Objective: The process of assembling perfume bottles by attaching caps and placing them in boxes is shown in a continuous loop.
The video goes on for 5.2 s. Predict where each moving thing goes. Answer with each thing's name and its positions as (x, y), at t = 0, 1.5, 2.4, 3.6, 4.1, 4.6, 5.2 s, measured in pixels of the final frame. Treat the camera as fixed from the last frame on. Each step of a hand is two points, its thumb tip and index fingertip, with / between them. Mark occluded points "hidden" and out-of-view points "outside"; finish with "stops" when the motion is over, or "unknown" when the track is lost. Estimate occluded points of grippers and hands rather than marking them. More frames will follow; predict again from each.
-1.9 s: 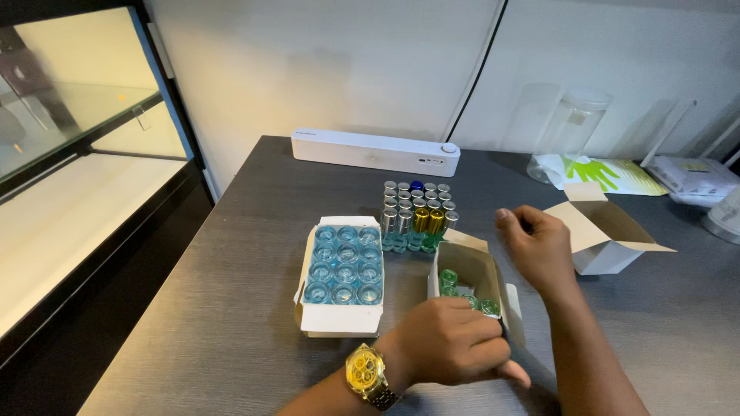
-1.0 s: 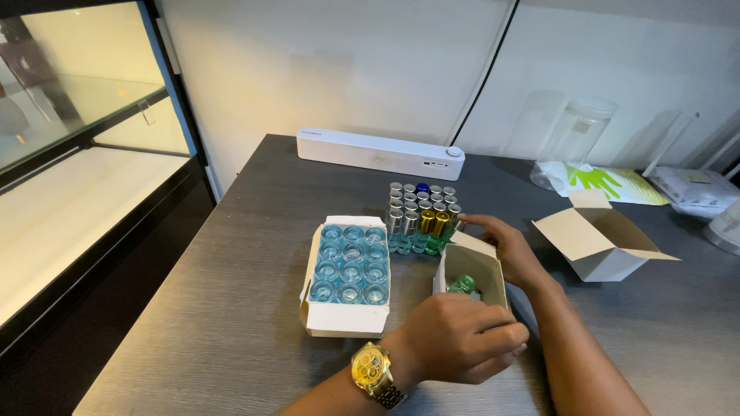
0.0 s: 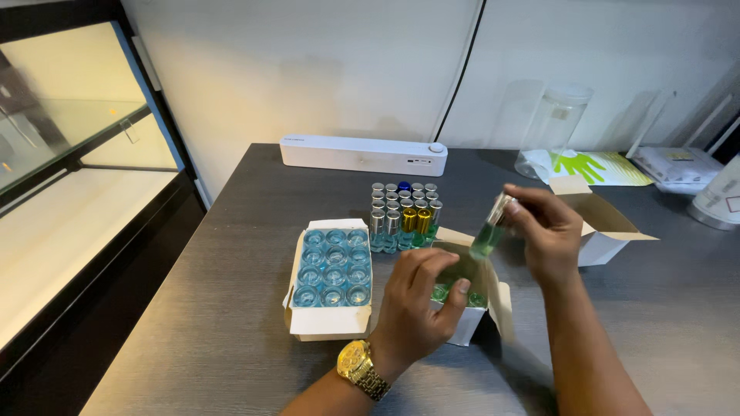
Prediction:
green glass perfume bottle: (486, 240) (430, 264) (431, 267) (422, 263) (424, 266) (489, 365) (507, 374)
silver perfume cap: (499, 209) (430, 242) (432, 243) (422, 240) (426, 242) (512, 365) (529, 372)
white cardboard box of green bottles: (466, 294) (466, 294) (466, 294) (466, 294) (466, 294) (466, 294) (449, 281)
left hand: (461, 282)/(455, 259) (435, 266)/(426, 234) (438, 272)/(425, 237) (429, 267)/(414, 233) (433, 271)/(416, 236) (491, 380)/(513, 341) (504, 382)/(530, 355)
right hand: (509, 207)/(510, 189) (437, 279)/(437, 286) (449, 278)/(453, 282) (432, 269)/(454, 282) (432, 255)/(453, 277) (491, 264)/(478, 240) (470, 338)/(471, 243)

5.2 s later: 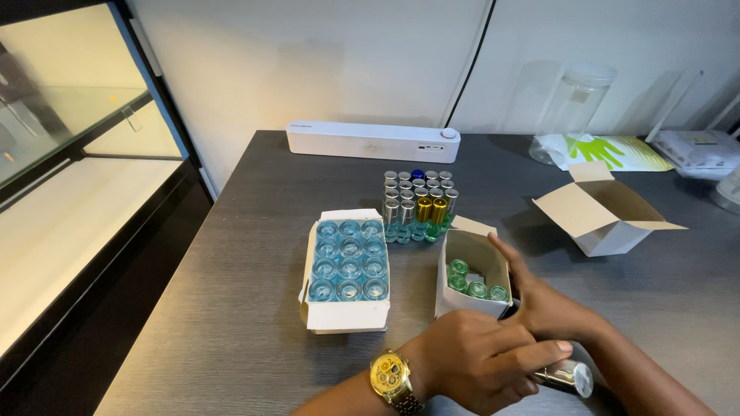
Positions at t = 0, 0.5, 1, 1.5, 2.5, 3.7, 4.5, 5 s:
green glass perfume bottle: (539, 373) (546, 381) (544, 381) (521, 345) (494, 284) (544, 241) (529, 225) (522, 184)
silver perfume cap: (571, 377) (578, 386) (578, 384) (551, 342) (465, 251) (557, 213) (536, 197) (523, 139)
white cardboard box of green bottles: (474, 275) (453, 278) (430, 277) (432, 283) stops
left hand: (534, 380)/(563, 354) (541, 385)/(568, 359) (545, 386)/(568, 354) (525, 356)/(541, 321) (482, 276)/(483, 248) unknown
right hand: (490, 331)/(490, 233) (466, 324)/(463, 235) (445, 323)/(438, 229) (457, 325)/(454, 219) (497, 304)/(486, 279) (529, 252)/(533, 245) (519, 236)/(521, 230) (506, 201)/(512, 191)

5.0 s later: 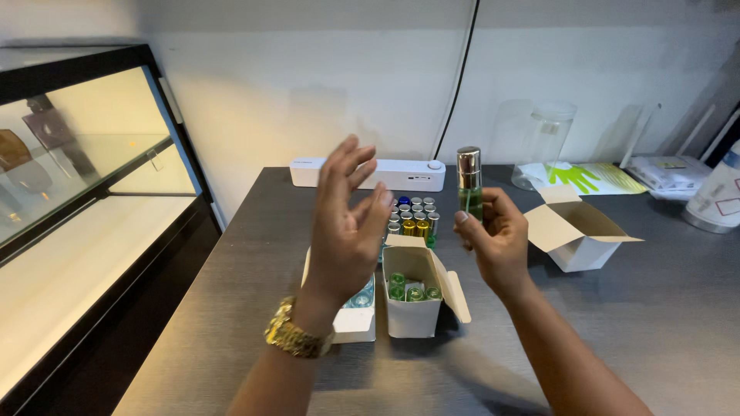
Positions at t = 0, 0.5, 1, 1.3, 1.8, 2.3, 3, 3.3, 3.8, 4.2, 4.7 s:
green glass perfume bottle: (471, 201) (439, 267) (421, 283) (415, 283) (413, 276) (407, 272) (400, 271) (407, 261) (417, 271) (416, 277) (423, 272)
silver perfume cap: (468, 165) (418, 226) (400, 247) (400, 254) (395, 250) (392, 250) (384, 248) (383, 234) (399, 238) (398, 237) (409, 236)
left hand: (386, 194)/(373, 151) (438, 250)/(415, 210) (414, 244)/(390, 234) (390, 228)/(395, 235) (378, 219)/(384, 236) (385, 225)/(378, 231) (367, 215)/(367, 234) (405, 225)/(382, 223) (395, 257)/(391, 218) (414, 240)/(394, 220) (390, 229)/(406, 217)
right hand: (458, 215)/(464, 208) (425, 272)/(446, 261) (413, 287)/(437, 280) (413, 290)/(431, 277) (413, 287)/(427, 270) (413, 296)/(421, 267) (403, 292)/(414, 276) (408, 279)/(418, 268) (409, 288)/(434, 277) (411, 300)/(434, 290) (426, 289)/(438, 286)

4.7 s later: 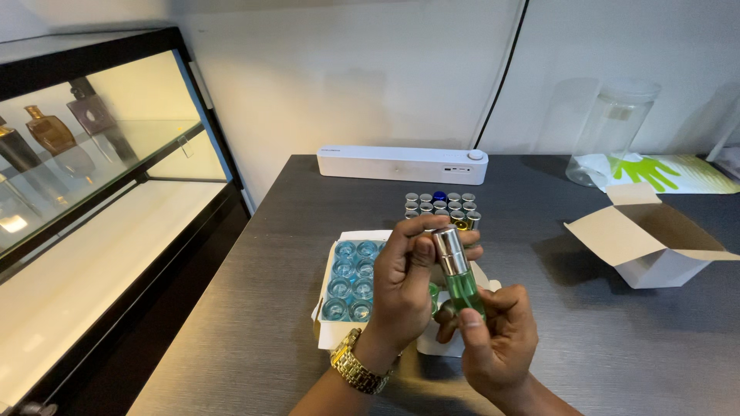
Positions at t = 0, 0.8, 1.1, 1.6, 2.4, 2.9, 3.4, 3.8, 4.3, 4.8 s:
green glass perfume bottle: (465, 294) (453, 305) (468, 299) (456, 299) (460, 289) (456, 280) (460, 288) (458, 286) (453, 288) (446, 280)
silver perfume cap: (449, 247) (431, 256) (452, 252) (438, 253) (447, 243) (439, 236) (441, 240) (443, 242) (438, 239) (392, 233)
left hand: (426, 242)/(446, 226) (441, 249)/(429, 242) (465, 281)/(456, 235) (421, 251)/(435, 227) (436, 252)/(428, 220) (430, 237)/(430, 219) (456, 252)/(422, 218) (444, 245)/(418, 218) (423, 235)/(420, 218) (375, 240)/(383, 218)
right hand: (467, 311)/(481, 308) (453, 323)/(472, 318) (462, 314)/(482, 311) (451, 318)/(474, 310) (456, 311)/(480, 305) (480, 286)/(456, 278) (451, 306)/(473, 296) (454, 304)/(471, 295) (468, 298)/(456, 297) (464, 291)/(446, 290)

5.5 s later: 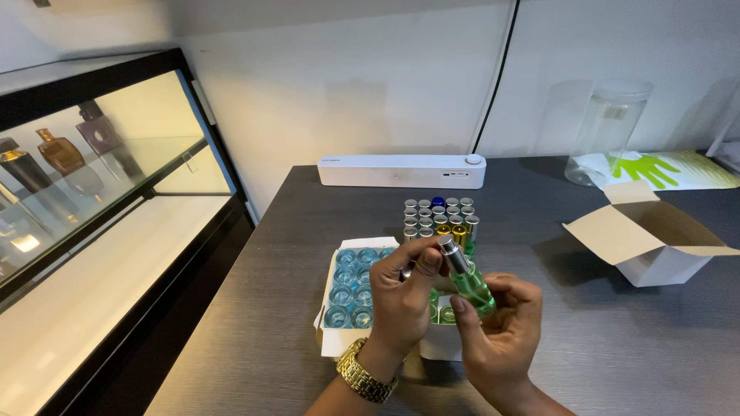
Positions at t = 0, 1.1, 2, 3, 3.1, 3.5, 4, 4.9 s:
green glass perfume bottle: (469, 285) (449, 287) (434, 286) (441, 292) (438, 293) (436, 285) (448, 284) (444, 281)
silver perfume cap: (408, 274) hidden hidden (417, 291) (416, 293) (417, 290) (417, 287) (414, 284)
left hand: (436, 255)/(450, 241) (425, 250)/(445, 236) (405, 238)/(438, 229) (400, 252)/(417, 247) (402, 252)/(422, 247) (402, 245)/(410, 240) (402, 243)/(416, 244) (397, 240)/(413, 237)
right hand: (459, 303)/(493, 283) (475, 290)/(442, 274) (455, 300)/(440, 288) (458, 304)/(443, 298) (461, 302)/(440, 305) (449, 307)/(449, 278) (459, 302)/(455, 291) (444, 304)/(461, 284)

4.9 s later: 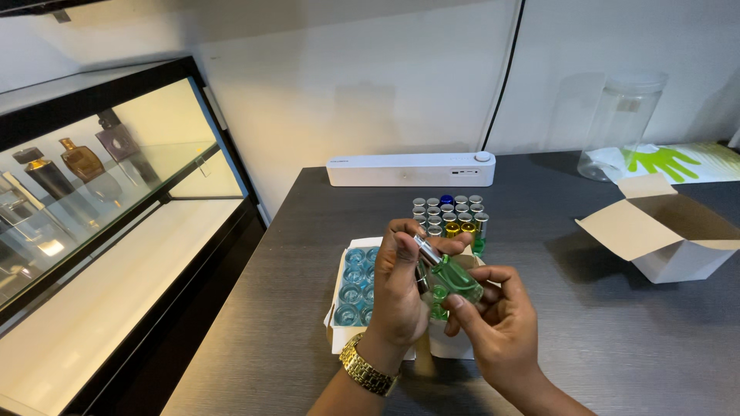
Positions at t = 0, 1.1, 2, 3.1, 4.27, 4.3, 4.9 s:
green glass perfume bottle: (452, 277) (448, 273) (446, 274) (450, 280) (464, 275) (466, 275) (480, 268)
left hand: (403, 237)/(420, 234) (398, 235)/(415, 233) (397, 233)/(417, 233) (401, 238)/(422, 237) (407, 229)/(426, 230) (409, 229)/(425, 231) (456, 253)/(445, 207)
right hand: (453, 301)/(470, 281) (450, 301)/(466, 279) (445, 306)/(465, 273) (471, 301)/(460, 274) (488, 292)/(467, 283) (490, 292)/(469, 281) (469, 292)/(501, 274)

